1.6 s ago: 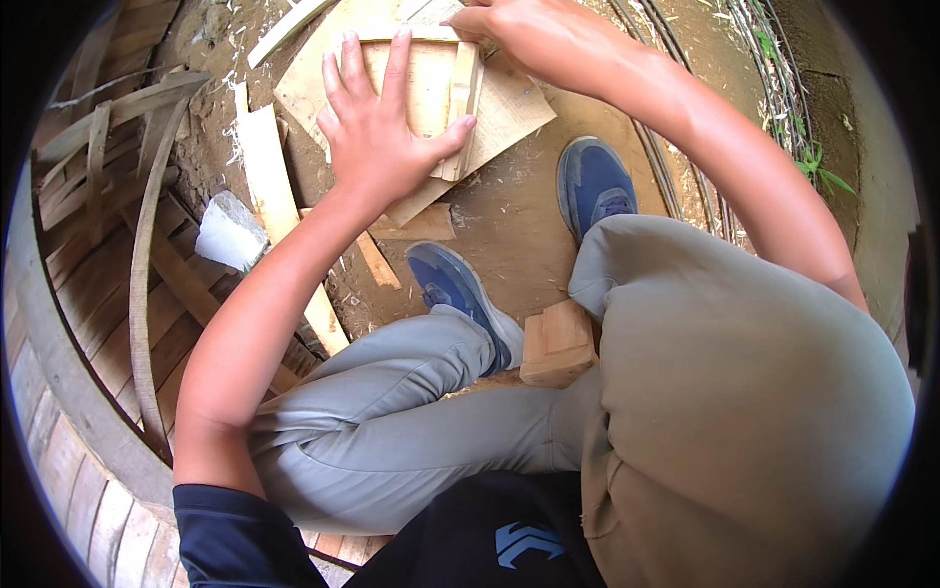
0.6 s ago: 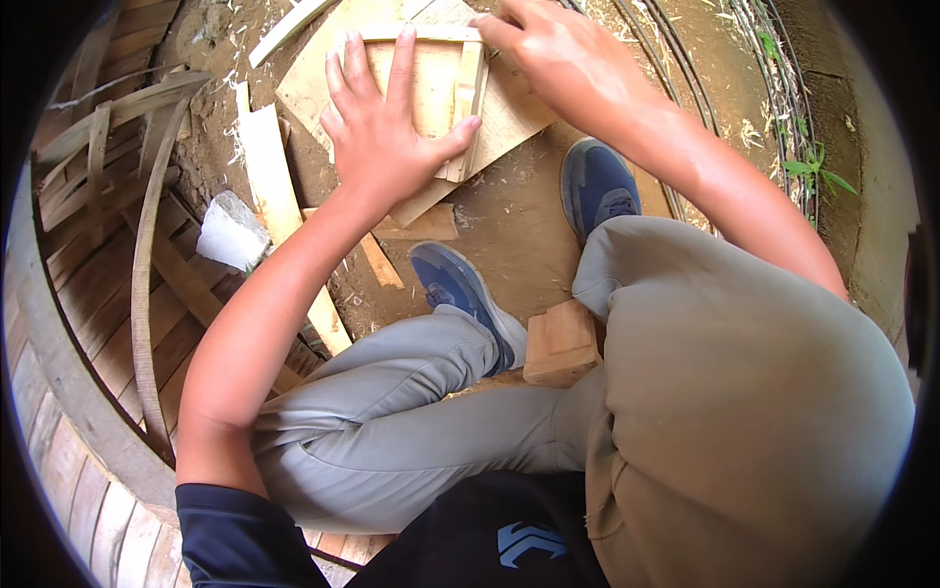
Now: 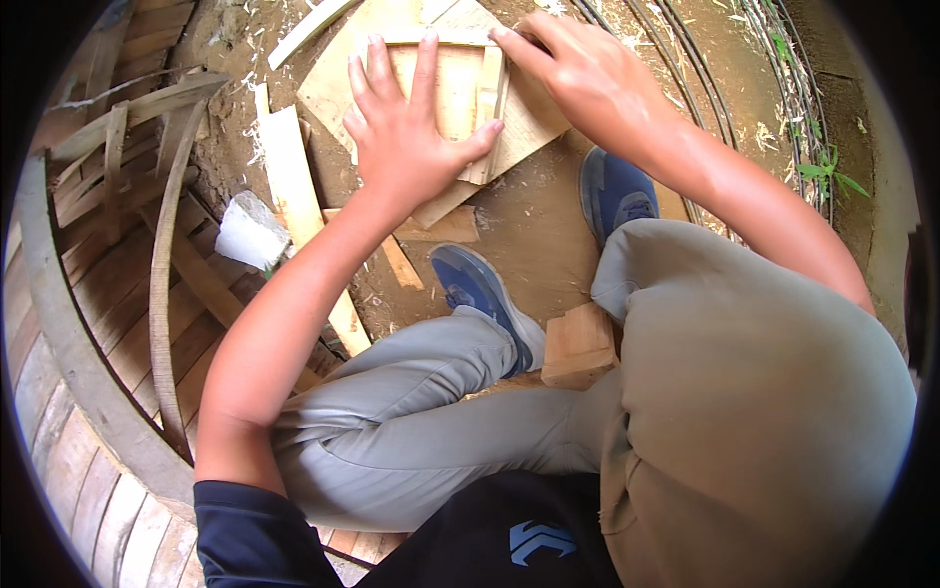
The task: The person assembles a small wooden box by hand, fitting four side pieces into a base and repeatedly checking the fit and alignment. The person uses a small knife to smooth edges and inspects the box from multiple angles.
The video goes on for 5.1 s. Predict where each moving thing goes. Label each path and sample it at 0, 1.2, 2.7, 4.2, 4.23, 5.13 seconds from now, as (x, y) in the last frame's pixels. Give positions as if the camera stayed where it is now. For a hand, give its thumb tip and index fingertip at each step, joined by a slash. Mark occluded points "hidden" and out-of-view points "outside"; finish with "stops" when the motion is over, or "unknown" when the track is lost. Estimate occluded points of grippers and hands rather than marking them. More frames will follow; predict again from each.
right hand: (540, 63)/(505, 36) (546, 55)/(517, 35) (542, 86)/(493, 56) (593, 74)/(535, 53) (591, 64)/(529, 41) outside/(507, 6)

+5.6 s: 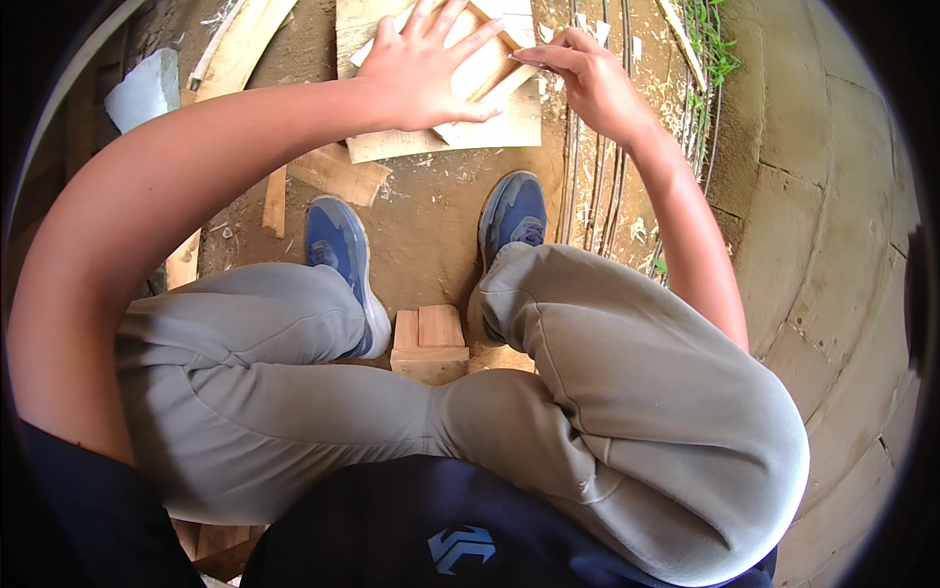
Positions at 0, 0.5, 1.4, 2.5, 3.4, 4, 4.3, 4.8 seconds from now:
small square wooden box: (470, 62) (468, 64) (464, 67) (465, 71) (466, 69) (454, 69) (450, 66) (450, 62)
right hand: (570, 69)/(521, 52) (583, 82)/(531, 63) (531, 107)/(512, 76) (531, 122)/(504, 90) (544, 111)/(523, 75) (546, 89)/(532, 58) (499, 130)/(484, 98) (523, 128)/(505, 92)

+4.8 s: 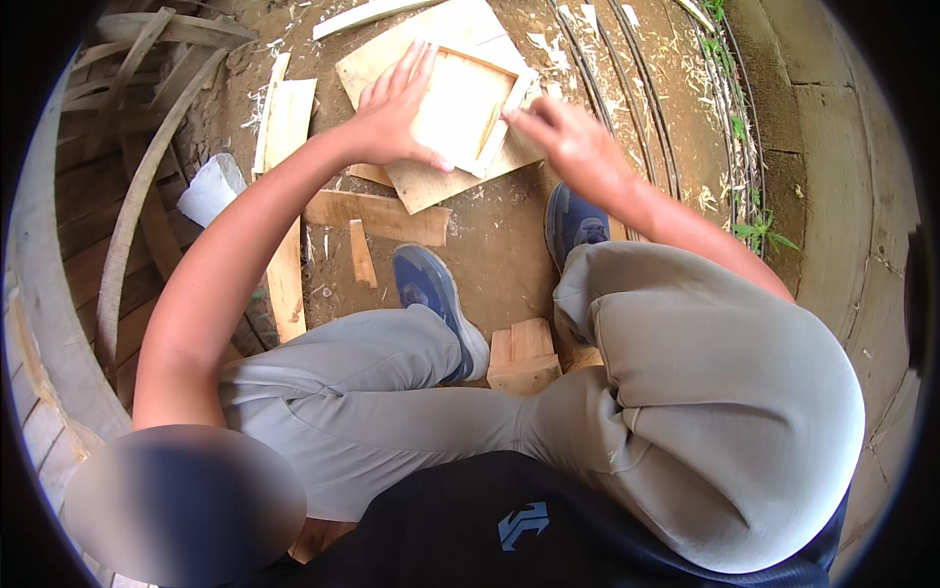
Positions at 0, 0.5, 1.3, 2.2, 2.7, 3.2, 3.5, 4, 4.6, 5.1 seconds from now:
small square wooden box: (458, 106) (458, 106) outside outside (441, 47) hidden hidden outside outside outside
small reddish-brown triangular tool: hidden (593, 79) (481, 83) stops
left hand: (446, 176)/(429, 49) (415, 101)/(408, 78) unknown
right hand: (543, 142)/(512, 116) (607, 88)/(587, 59) unknown

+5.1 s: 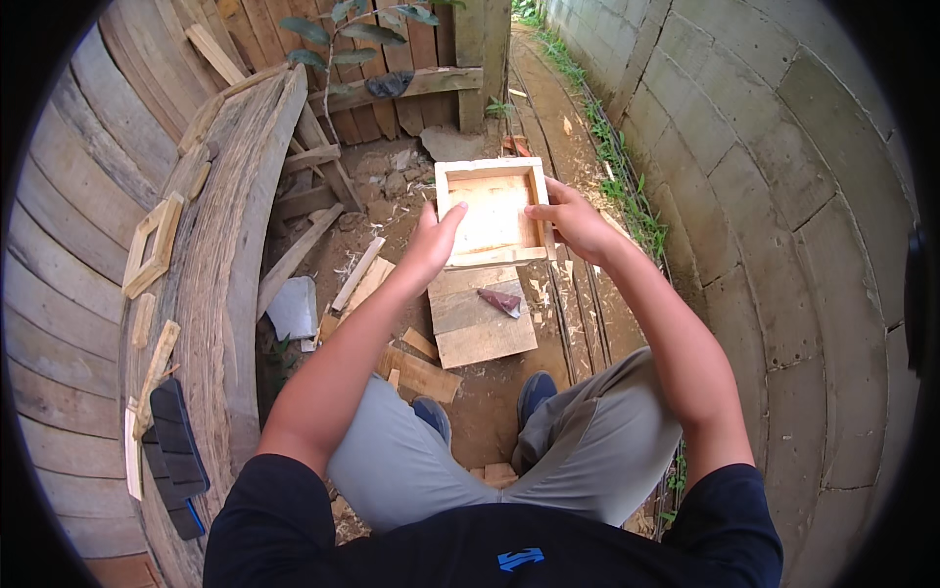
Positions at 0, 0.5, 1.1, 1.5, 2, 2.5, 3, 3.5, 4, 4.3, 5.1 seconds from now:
left hand: (464, 202)/(452, 206) (442, 190)/(444, 220) (443, 189)/(444, 201) (452, 207)/(444, 203) (450, 207)/(448, 213) (446, 208)/(445, 214) (447, 206)/(445, 214) (456, 206)/(457, 217) (452, 201)/(451, 212) (445, 193)/(450, 207) (447, 199)/(438, 193)
right hand: (525, 206)/(525, 182) (527, 190)/(540, 179) (525, 224)/(534, 174) (524, 201)/(537, 178) (522, 213)/(537, 189) (518, 241)/(523, 191) (522, 246)/(520, 193) (516, 241)/(521, 211) (524, 236)/(522, 209) (526, 216)/(530, 204) (518, 199)/(519, 211)

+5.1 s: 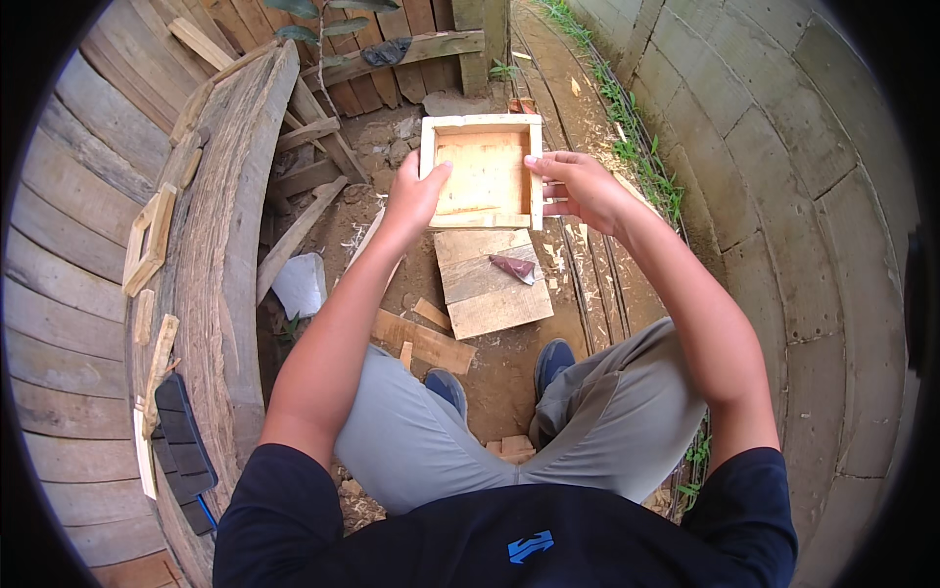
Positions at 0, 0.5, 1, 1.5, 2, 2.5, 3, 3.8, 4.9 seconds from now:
small square wooden box: (480, 172) (476, 173) (476, 158) (513, 161) (535, 183) (514, 187) (503, 190) (501, 181) (492, 159)
left hand: (449, 163)/(439, 157) (441, 170)/(441, 175) (452, 160)/(414, 151) (507, 188)/(452, 147) (507, 193)/(487, 176) (471, 176)/(478, 188) (460, 156)/(465, 179) (467, 164)/(455, 159) (443, 153)/(439, 137)
right hand: (525, 159)/(527, 172) (530, 156)/(526, 175) (528, 158)/(522, 177) (557, 153)/(547, 168) (557, 152)/(571, 155) (546, 172)/(553, 173) (540, 186)/(537, 194) (531, 178)/(527, 193) (528, 166)/(525, 182)

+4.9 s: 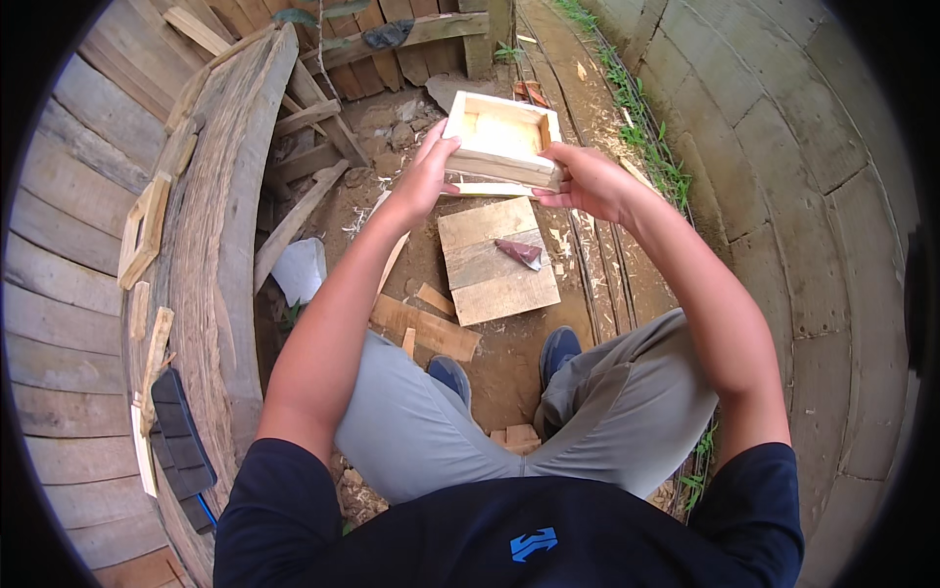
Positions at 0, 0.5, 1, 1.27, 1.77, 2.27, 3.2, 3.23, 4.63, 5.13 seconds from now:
small square wooden box: (501, 140) (603, 249) (545, 224) (531, 213) (512, 190) (511, 188) (506, 175) (508, 169) (544, 154) (546, 156)
left hand: (451, 133)/(445, 117) (453, 153)/(448, 134) (470, 167)/(457, 154) (492, 187)/(479, 180) (466, 174)/(467, 167) (467, 186)/(475, 184) (460, 163)/(463, 159) (459, 159)/(460, 154) (482, 140)/(486, 145) (473, 134)/(486, 148)
right hand: (539, 148)/(536, 164) (600, 225)/(626, 225) (560, 194)/(578, 202) (562, 178)/(572, 191) (548, 167)/(560, 168) (554, 137)/(557, 161) (547, 140)/(554, 154) (547, 141)/(555, 153) (567, 149)/(565, 160) (563, 160)/(556, 167)

